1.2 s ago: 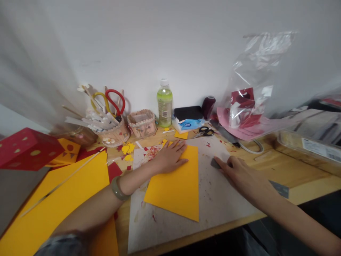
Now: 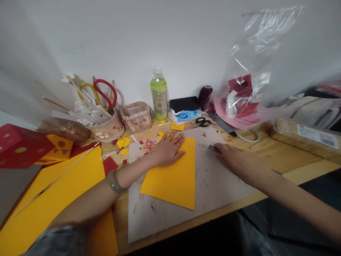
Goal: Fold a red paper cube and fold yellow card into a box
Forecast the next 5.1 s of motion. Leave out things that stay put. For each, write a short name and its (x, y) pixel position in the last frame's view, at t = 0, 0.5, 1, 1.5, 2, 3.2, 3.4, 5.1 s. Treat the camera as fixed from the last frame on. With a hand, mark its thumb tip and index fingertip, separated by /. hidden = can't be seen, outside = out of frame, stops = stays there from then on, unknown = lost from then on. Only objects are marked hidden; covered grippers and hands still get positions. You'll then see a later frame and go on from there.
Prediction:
folded yellow card: (172, 173) (173, 173) (174, 173) (174, 168) (174, 169) (173, 166) (177, 167) (201, 179)
steel ruler: (243, 161) (235, 161) (229, 147) (217, 132) stops
right hand: (219, 154)/(215, 148) (218, 154)/(212, 157) (213, 144)/(209, 140) (187, 147)/(183, 134) (179, 159)/(180, 139) (180, 156)/(188, 137) (195, 159)/(202, 153) (235, 194)/(224, 186)

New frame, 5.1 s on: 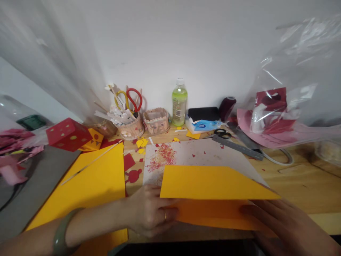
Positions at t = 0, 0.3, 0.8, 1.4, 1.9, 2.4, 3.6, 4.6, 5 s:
folded yellow card: (213, 193) (215, 189) (212, 173) (208, 170) (207, 167) (204, 167) stops
left hand: (177, 220)/(176, 217) (192, 210)/(191, 221) (179, 185)/(189, 177) (175, 202)/(183, 196) (167, 177)/(176, 177) (168, 175)/(175, 177) (173, 197)/(174, 194) (177, 201)/(172, 204) (198, 199)/(197, 196)
right hand: (253, 221)/(240, 208) (239, 235)/(216, 214) (205, 183)/(209, 191) (207, 203)/(197, 192) (202, 210)/(191, 188) (203, 212)/(191, 190) (201, 210)/(190, 191) (215, 202)/(201, 183) (217, 208)/(202, 188)

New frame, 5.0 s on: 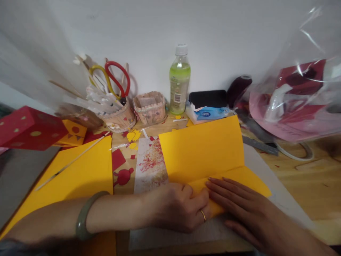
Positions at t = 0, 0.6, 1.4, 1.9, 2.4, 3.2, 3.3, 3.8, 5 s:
folded yellow card: (209, 167) (205, 167) (204, 169) (200, 170) (196, 170) (196, 169) stops
steel ruler: (258, 145) (258, 145) (258, 145) (258, 145) (246, 143) (245, 219) (240, 220) (249, 206) (250, 218)
left hand: (201, 208)/(200, 203) (200, 203)/(197, 201) (196, 200)/(193, 202) (195, 197)/(194, 195) (194, 202)/(205, 188) (191, 207)/(204, 179) (191, 206)/(204, 177) (190, 205)/(204, 179) (190, 205)/(203, 180)
right hand: (224, 216)/(207, 193) (226, 209)/(209, 188) (261, 201)/(253, 176) (246, 206)/(231, 178) (233, 140)/(230, 135) (232, 207)/(232, 200) (226, 211)/(232, 213) (234, 200)/(242, 207) (239, 206)/(235, 200)

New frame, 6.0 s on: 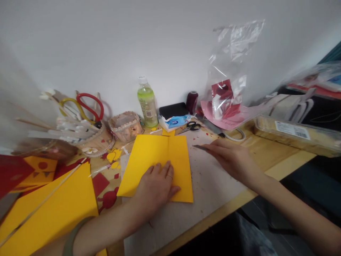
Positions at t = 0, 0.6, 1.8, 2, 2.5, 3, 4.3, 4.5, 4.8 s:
folded yellow card: (159, 167) (162, 166) (160, 168) (159, 169) (159, 173) (159, 171) (165, 173) (159, 171) (157, 170)
steel ruler: (218, 151) (201, 152) (228, 174) (224, 163) (196, 159) (204, 153) (215, 138) (222, 141) (232, 154)
left hand: (177, 186)/(172, 168) (178, 149)/(184, 145) (178, 154)/(179, 150) (185, 186)/(183, 173) (183, 205)/(188, 194) (183, 207)/(188, 195) (185, 210)/(184, 173) (176, 201)/(177, 180) (178, 176)/(180, 164)
right hand: (209, 150)/(201, 148) (193, 155)/(186, 157) (217, 172)/(200, 165) (211, 158)/(203, 150) (188, 158)/(173, 153) (195, 152)/(184, 146) (204, 132)/(200, 129) (212, 138)/(206, 133) (221, 153)/(204, 149)

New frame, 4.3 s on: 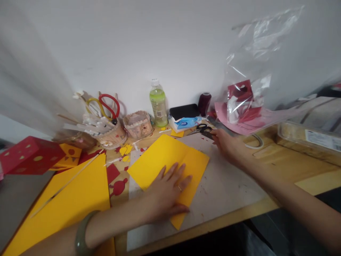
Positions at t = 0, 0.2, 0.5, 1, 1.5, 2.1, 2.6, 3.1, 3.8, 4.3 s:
folded yellow card: (169, 172) (164, 169) (162, 169) (167, 170) (169, 168) (204, 184) (197, 179) (194, 191) (173, 158) (172, 158)
steel ruler: (226, 143) (234, 147) (245, 163) (236, 163) (219, 141) (220, 142) stops
left hand: (186, 211)/(189, 175) (178, 200)/(181, 181) (182, 177)/(185, 165) (189, 182)/(194, 166) (189, 189)/(196, 164) (170, 221)/(179, 247) (143, 161)/(153, 158) (157, 207)/(173, 193) (151, 179)/(143, 165) (145, 180)/(144, 166)
right hand: (214, 136)/(211, 133) (222, 143)/(217, 137) (231, 159)/(213, 153) (219, 158)/(208, 149) (206, 140)/(203, 132) (221, 151)/(212, 148) (234, 250)/(206, 225) (211, 228)/(193, 206) (197, 163)/(198, 142) (198, 162)/(198, 146)

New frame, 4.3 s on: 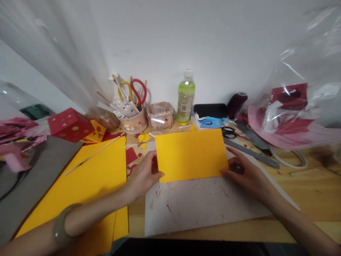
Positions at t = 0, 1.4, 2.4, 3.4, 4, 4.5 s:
folded yellow card: (192, 156) (211, 173) (197, 160) (193, 158) (196, 159) (196, 159)
left hand: (161, 171)/(162, 157) (174, 205)/(180, 168) (162, 161)/(168, 161) (159, 157)/(163, 159) (167, 190)/(169, 185) (169, 193)/(168, 187)
right hand: (221, 167)/(222, 150) (212, 238)/(194, 224) (190, 179)/(177, 171) (183, 189)/(177, 174) stops

